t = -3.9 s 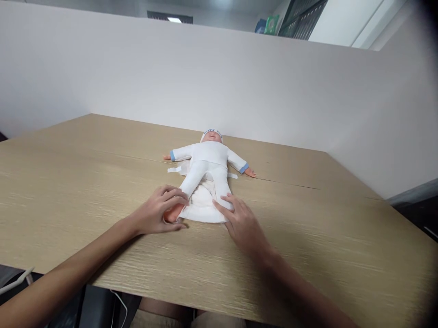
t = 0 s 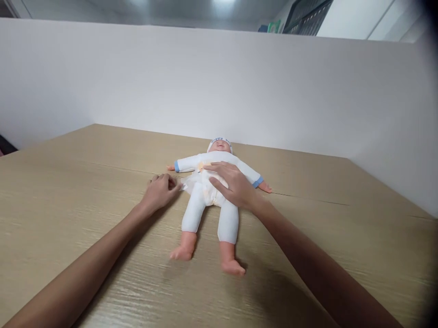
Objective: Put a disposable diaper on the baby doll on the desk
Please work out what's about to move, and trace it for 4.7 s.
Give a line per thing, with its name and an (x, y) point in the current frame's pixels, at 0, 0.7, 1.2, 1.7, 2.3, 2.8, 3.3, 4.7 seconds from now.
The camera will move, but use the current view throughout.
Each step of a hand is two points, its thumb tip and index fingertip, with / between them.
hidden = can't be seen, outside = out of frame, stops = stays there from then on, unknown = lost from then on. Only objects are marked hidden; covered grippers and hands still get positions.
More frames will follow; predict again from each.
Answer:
left hand: (182, 184)/(173, 186) (204, 157)/(202, 170) (203, 163)/(197, 170) (192, 161)/(193, 165) (214, 200)/(201, 200) (211, 202)/(200, 205) (210, 201)/(201, 193) (204, 190)/(199, 191)
right hand: (211, 178)/(202, 170) (197, 168)/(207, 171) (207, 162)/(212, 165) (220, 159)/(221, 157) (218, 205)/(223, 209) (215, 210)/(219, 209) (219, 202)/(229, 202) (222, 205)/(226, 203)

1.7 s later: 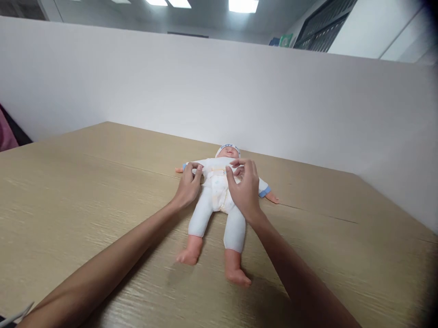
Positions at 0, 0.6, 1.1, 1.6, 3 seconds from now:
white disposable diaper: (219, 190) (225, 194) (225, 195) stops
left hand: (202, 165)/(202, 169) (222, 207)/(208, 205) (218, 208)/(207, 210) (218, 207)/(208, 198) (213, 195)/(206, 196)
right hand: (231, 166)/(232, 165) (225, 211)/(229, 216) (222, 216)/(225, 216) (226, 209)/(237, 209) (229, 212)/(233, 210)

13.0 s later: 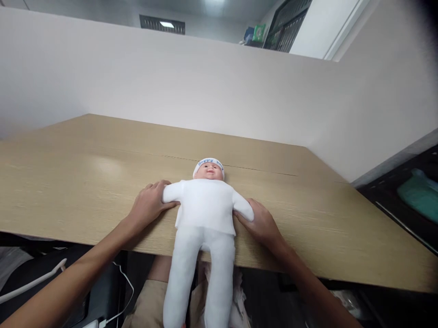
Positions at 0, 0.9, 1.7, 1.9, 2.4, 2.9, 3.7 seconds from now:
baby doll in white outfit: (206, 226) (205, 169) (206, 160) stops
left hand: (177, 200)/(170, 189) (186, 158)/(178, 152) (175, 146)/(173, 149) (173, 144)/(171, 147) (169, 150)/(169, 151) (167, 148)/(166, 151) (164, 147)/(165, 149)
right hand: (237, 210)/(240, 208) (227, 165)/(229, 163) (233, 162)/(236, 159) (233, 163)/(236, 156) (245, 164)/(245, 163) (244, 163)/(243, 160) (246, 167)/(246, 164)

